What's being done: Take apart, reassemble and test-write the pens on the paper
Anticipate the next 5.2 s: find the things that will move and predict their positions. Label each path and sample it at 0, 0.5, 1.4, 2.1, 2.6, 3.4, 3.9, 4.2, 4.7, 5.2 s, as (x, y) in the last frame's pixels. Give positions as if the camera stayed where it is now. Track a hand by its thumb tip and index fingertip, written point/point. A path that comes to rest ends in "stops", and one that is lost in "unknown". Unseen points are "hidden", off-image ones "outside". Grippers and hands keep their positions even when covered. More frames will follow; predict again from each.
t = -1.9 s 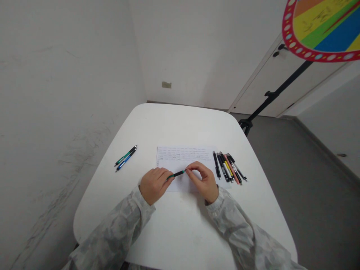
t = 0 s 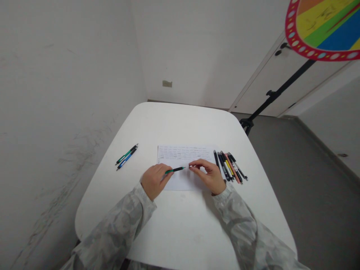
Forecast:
green pen with black grip: (173, 170) (174, 172) (177, 174) (179, 177) (183, 167) (219, 152) (220, 151) (220, 152) (210, 158) (214, 162)
left hand: (172, 172)/(171, 172) (174, 174)/(173, 173) (176, 176)/(175, 174) (178, 179)/(178, 176) (178, 170)/(176, 167) (178, 173)/(179, 166) (178, 173)/(179, 167) (178, 173)/(179, 167) (180, 180)/(180, 168) (180, 180)/(180, 169)
right hand: (191, 168)/(189, 166) (187, 170)/(186, 169) (188, 170)/(192, 181) (186, 173)/(185, 177) (190, 172)/(182, 166) (232, 143)/(222, 158) (234, 140)/(223, 158) (236, 140)/(223, 158) (208, 149)/(196, 153) (200, 157)/(205, 162)

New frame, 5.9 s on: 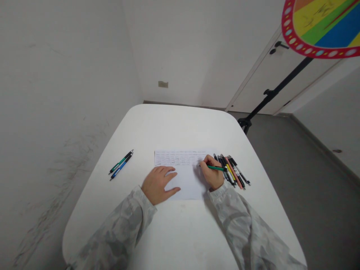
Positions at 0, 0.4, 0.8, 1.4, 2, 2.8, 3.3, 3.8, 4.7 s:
green pen with black grip: (214, 168) (213, 167) (213, 168) (215, 168) (215, 168) (235, 176) (249, 178) (242, 164) (244, 168)
left hand: (179, 188)/(178, 175) (179, 188)/(177, 176) (179, 189)/(177, 175) (179, 188)/(178, 175) (179, 188)/(178, 175) (179, 188)/(178, 175) (179, 188)/(178, 175) (179, 187)/(178, 174) (127, 166)/(125, 165)
right hand: (200, 162)/(206, 168) (201, 163)/(205, 168) (201, 163)/(206, 168) (203, 163)/(208, 168) (204, 163)/(209, 168) (226, 181)/(227, 163) (240, 183)/(240, 164) (239, 166)/(232, 156) (244, 164)/(243, 155)

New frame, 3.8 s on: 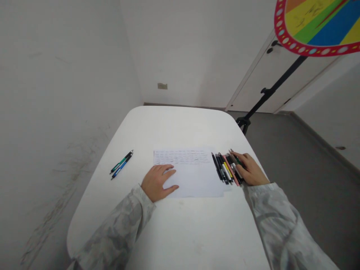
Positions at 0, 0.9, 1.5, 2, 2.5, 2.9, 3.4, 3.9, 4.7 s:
blue pen with black grip: (121, 167) (126, 165) (181, 171) (182, 171) (181, 172) (181, 172) (181, 174) (177, 172) (173, 170)
left hand: (177, 185)/(177, 173) (127, 166)/(126, 165) (180, 173)/(181, 170) (179, 174)/(178, 172) (178, 174)/(176, 171) (179, 175)/(177, 170) (180, 176)/(177, 172) (180, 174)/(172, 174) (176, 169)/(171, 173)
right hand: (237, 164)/(230, 154) (241, 162)/(240, 153) (194, 167)/(197, 178) (196, 167)/(197, 176) (196, 167)/(197, 176) (196, 167)/(196, 176) (195, 168)/(195, 177) (196, 169)/(195, 170) (194, 169)/(198, 175)

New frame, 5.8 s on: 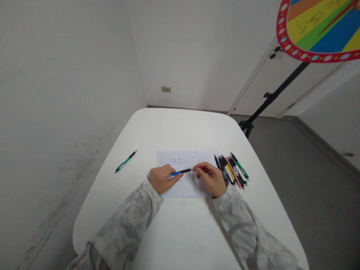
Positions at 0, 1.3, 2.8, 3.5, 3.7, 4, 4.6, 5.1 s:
blue pen with black grip: (178, 173) (164, 170) (163, 177) hidden hidden hidden (164, 167) (164, 167)
thin ink refill: (192, 170) (185, 175) (174, 176) (178, 171) (177, 169) (173, 174) (180, 180) (182, 181)
small pen spring: hidden (195, 172) (187, 175) (185, 174) (184, 174) (189, 173) (188, 180) (186, 181)
left hand: (181, 173)/(175, 176) (175, 179)/(173, 182) (165, 175)/(160, 176) (177, 177)/(173, 174) (175, 174)/(173, 173) (171, 174)/(171, 175) (175, 180)/(175, 180) (177, 181)/(177, 181)
right hand: (195, 168)/(194, 169) (198, 169)/(198, 172) (195, 175)/(193, 171) (187, 175)/(188, 175) (185, 175)/(187, 175) (190, 175)/(190, 176) (189, 181)/(188, 181) (187, 182)/(186, 183)

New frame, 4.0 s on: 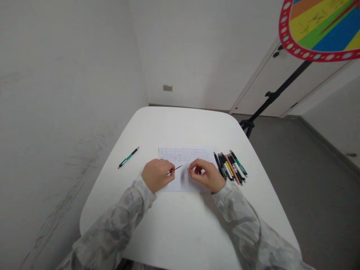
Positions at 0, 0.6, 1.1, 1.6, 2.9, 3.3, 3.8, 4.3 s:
blue pen with black grip: hidden (166, 162) (166, 162) (166, 162) (169, 169) (171, 170) (180, 173) (181, 172)
thin ink refill: (174, 170) (180, 175) (182, 176) (182, 173) (193, 165) (192, 166) (191, 170) hidden
small pen spring: (190, 169) (188, 175) (186, 176) (186, 173) hidden hidden hidden hidden
left hand: (172, 170)/(172, 171) (175, 175)/(176, 175) (178, 176)/(178, 176) (178, 175)/(179, 174) (168, 171)/(167, 170) (171, 172)/(170, 170) (180, 174)/(178, 173) (179, 174)/(179, 172)
right hand: (191, 171)/(191, 172) (190, 177)/(189, 177) (187, 177)/(186, 178) (187, 175)/(186, 173) (203, 164)/(202, 163) (203, 164)/(202, 163) (192, 170)/(192, 169) (194, 170)/(193, 171)

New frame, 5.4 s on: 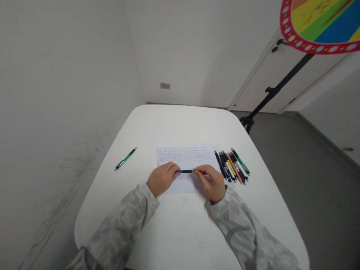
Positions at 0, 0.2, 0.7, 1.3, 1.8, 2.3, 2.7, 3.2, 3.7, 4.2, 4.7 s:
right hand: (196, 170)/(194, 173) (195, 171)/(194, 173) (194, 172)/(193, 172) (196, 171)/(196, 166) (195, 172)/(195, 170) (195, 173)/(194, 171) (195, 174)/(193, 172) (196, 173)/(195, 179) (196, 174)/(199, 184) (194, 174)/(199, 184) (195, 173)/(192, 170)

